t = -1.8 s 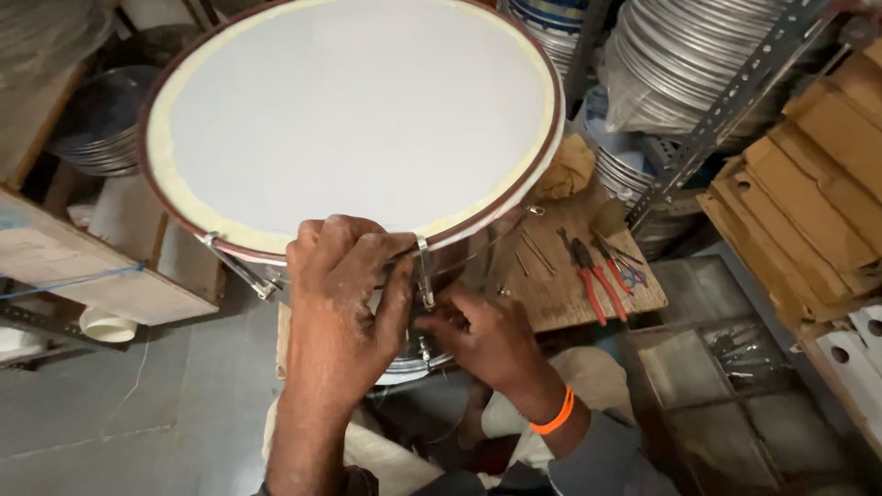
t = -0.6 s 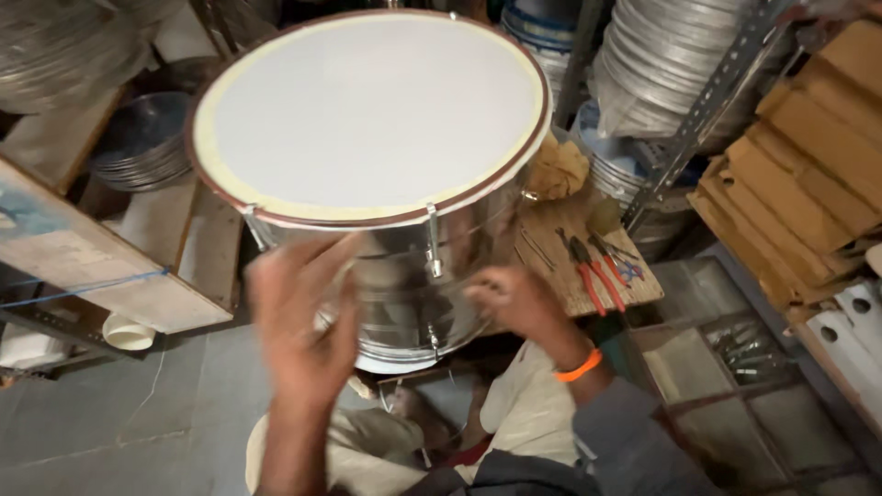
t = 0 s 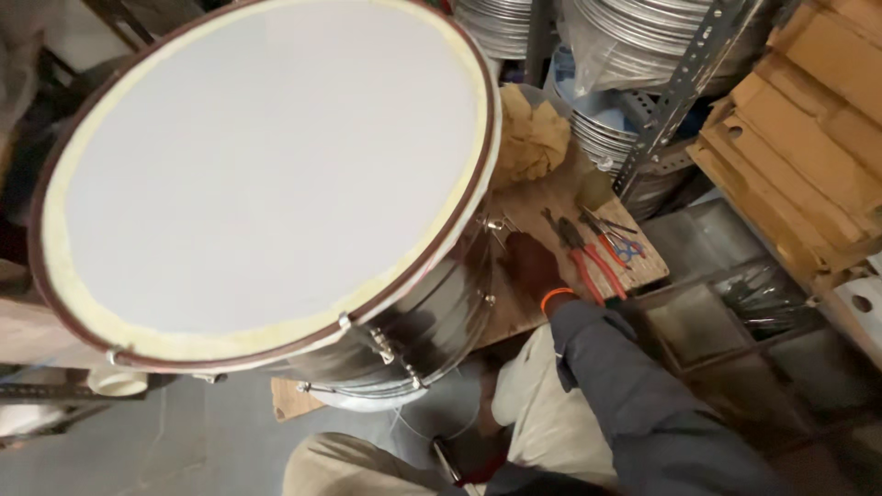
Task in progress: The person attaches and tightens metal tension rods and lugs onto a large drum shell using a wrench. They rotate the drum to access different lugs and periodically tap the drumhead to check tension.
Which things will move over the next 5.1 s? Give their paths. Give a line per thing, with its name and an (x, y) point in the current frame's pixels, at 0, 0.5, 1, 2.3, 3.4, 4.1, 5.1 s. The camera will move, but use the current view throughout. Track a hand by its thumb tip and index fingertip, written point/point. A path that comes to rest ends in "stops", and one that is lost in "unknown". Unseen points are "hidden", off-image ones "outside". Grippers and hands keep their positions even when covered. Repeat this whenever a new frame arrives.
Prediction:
hooked metal tension rod: hidden (545, 233) (527, 235) (493, 231) (478, 173) (488, 152) hidden
right hand: (502, 255)/(507, 245) (559, 264)/(546, 262) (564, 263)/(556, 248) (511, 261)/(503, 253) (482, 195)/(497, 190) (501, 154)/(483, 105) (492, 239)/(507, 195)

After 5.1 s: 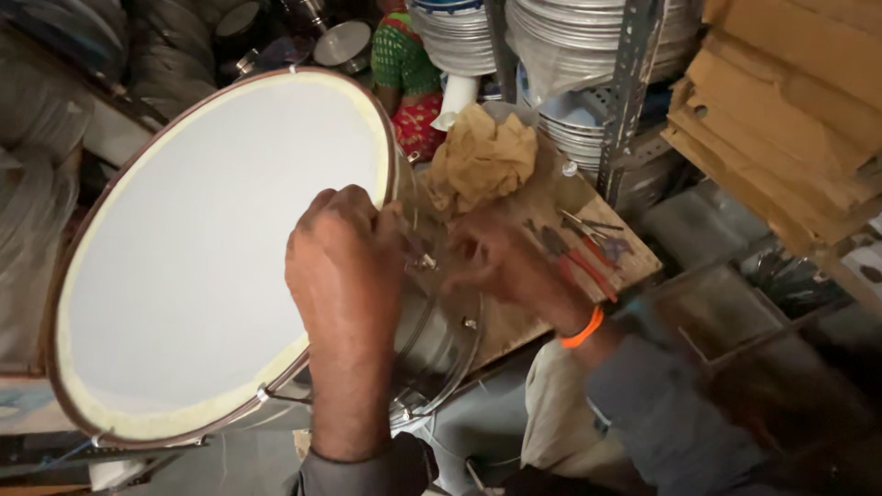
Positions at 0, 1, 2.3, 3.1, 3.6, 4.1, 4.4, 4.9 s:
large steel drum with white head: (255, 276) (255, 276) (255, 276) (255, 276) (255, 276) (255, 276) (255, 276) (280, 282)
left hand: (387, 213)/(365, 228) (389, 215)/(370, 232) (376, 239)/(369, 229) (388, 241)/(379, 229) (387, 236)/(376, 229) (295, 418)/(297, 391) (210, 438)/(164, 427) (229, 425)/(210, 418)
right hand: (437, 283)/(447, 240) (430, 285)/(450, 265) (430, 275)/(440, 255) (453, 263)/(453, 245) (455, 251)/(448, 216) (467, 173)/(465, 179) (408, 71)/(405, 104) (383, 79)/(397, 101)

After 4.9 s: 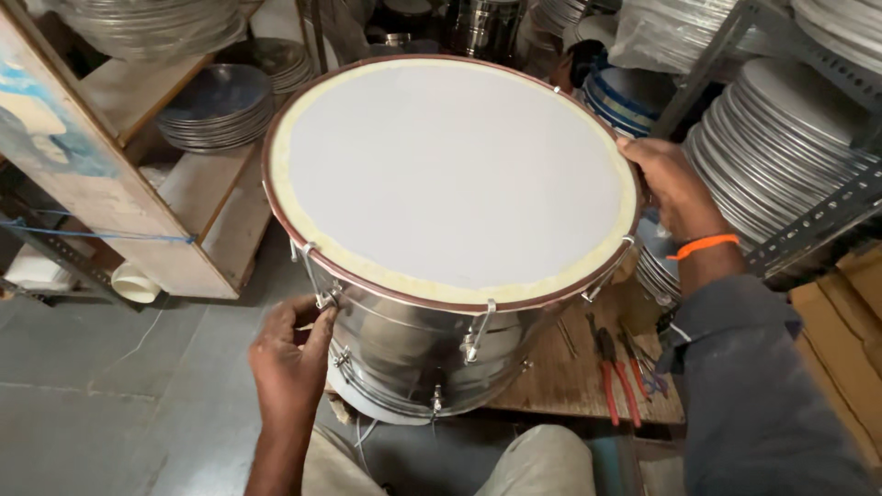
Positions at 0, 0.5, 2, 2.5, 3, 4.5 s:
large steel drum with white head: (448, 227) (448, 231) (496, 249) stops
hooked metal tension rod: hidden hidden (576, 331) (576, 331) (591, 340) (593, 370)
red-handled pliers: (613, 372) (613, 372) (613, 372) (613, 372) (613, 372) (645, 397)
left hand: (330, 311)/(318, 294) (326, 308)/(313, 278) (169, 357)/(160, 340) unknown
right hand: (626, 139)/(617, 160) (622, 150)/(618, 160) (577, 395)/(575, 383) (584, 358)/(588, 355) (587, 369)/(584, 359) (637, 426)/(633, 422)

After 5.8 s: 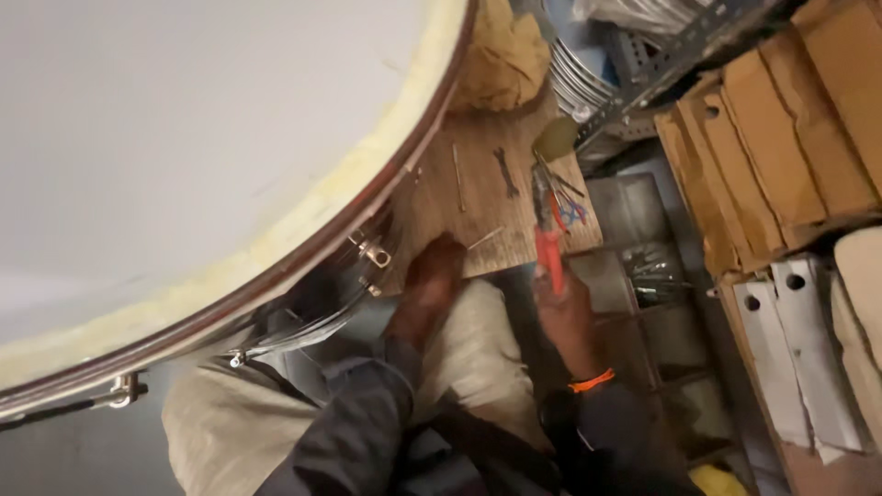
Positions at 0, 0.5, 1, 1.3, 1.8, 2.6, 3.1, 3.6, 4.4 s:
hooked metal tension rod: (484, 240) (485, 240) (472, 235) (458, 258) (445, 282) (350, 379) (380, 367) (358, 384) (314, 288)
red-handled pliers: (547, 241) (551, 262) (531, 240) (509, 271) stops
left hand: (459, 276)/(462, 262) (461, 271)/(461, 260) (452, 259)/(450, 257) (445, 279)/(442, 288) (423, 310)/(428, 316) (345, 359)/(354, 352) (343, 371)/(352, 362) (333, 379)/(342, 368) (320, 306)/(305, 287)
right hand: (538, 283)/(539, 277) (535, 288)/(539, 282) (544, 267)/(555, 268) (534, 266)/(554, 240) (441, 292)/(434, 275) (355, 353)/(326, 315) (382, 336)/(363, 302) (354, 360)/(334, 322) (365, 265)/(368, 245)

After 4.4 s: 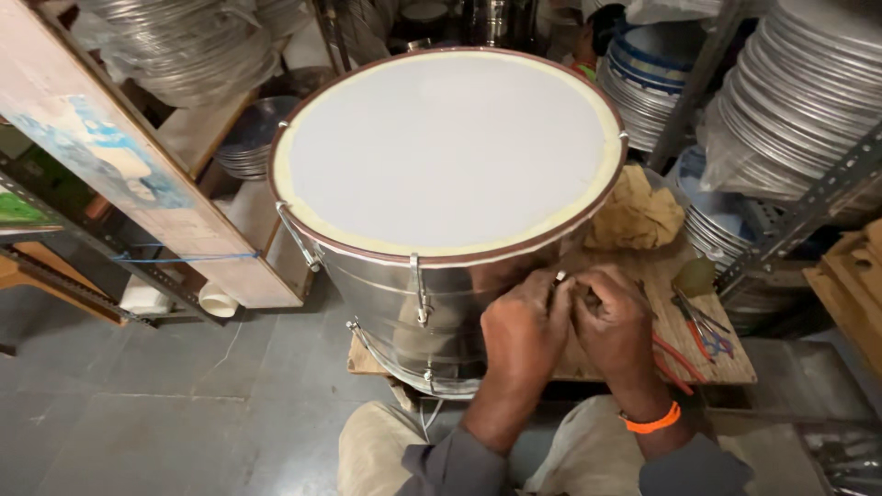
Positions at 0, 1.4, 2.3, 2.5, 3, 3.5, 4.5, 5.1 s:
hooked metal tension rod: (560, 278) (554, 244) hidden hidden hidden hidden (528, 271) hidden
left hand: (567, 283)/(558, 274) (572, 235)/(574, 231) (582, 224)/(565, 225) (582, 222)/(564, 226) (584, 220)/(563, 226) (584, 220)/(564, 227) (561, 243)/(553, 231) (581, 224)/(559, 232)
right hand: (573, 288)/(578, 275) (569, 283)/(566, 261) (559, 293)/(587, 266) (577, 284)/(605, 266) (558, 305)/(572, 283) (551, 304)/(566, 296) (542, 306)/(548, 300) (553, 300)/(560, 286)

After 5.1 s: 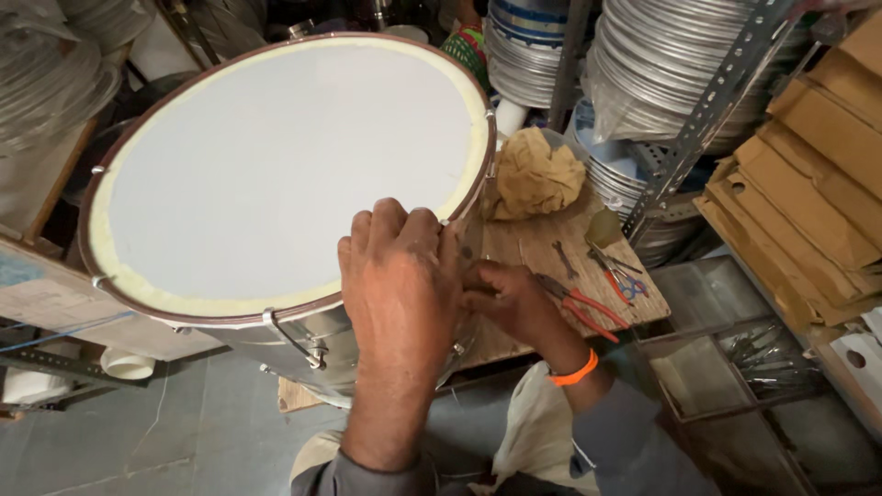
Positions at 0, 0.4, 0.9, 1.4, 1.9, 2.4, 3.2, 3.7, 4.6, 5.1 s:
large steel drum with white head: (296, 218) (296, 218) (296, 218) (296, 218) (296, 218) (296, 218) (296, 218) (335, 221) (362, 221) (358, 215)
hooked metal tension rod: hidden hidden hidden (458, 250) hidden hidden (499, 225) stops
left hand: (453, 231)/(432, 244) (449, 229)/(430, 243) (440, 257)/(432, 247) (445, 264)/(432, 251) (440, 253)/(434, 240) (434, 268)/(425, 241) (341, 423)/(302, 405) (394, 414)/(345, 394) (300, 351)/(296, 346) (226, 344)/(210, 331)
right hand: (460, 299)/(465, 283) (458, 299)/(468, 291) (453, 299)/(464, 287) (460, 294)/(466, 289) (472, 286)/(480, 285) (465, 283)/(460, 269) (515, 260)/(506, 242) (485, 250)/(484, 238) (470, 333)/(471, 322) (466, 331)/(490, 332)

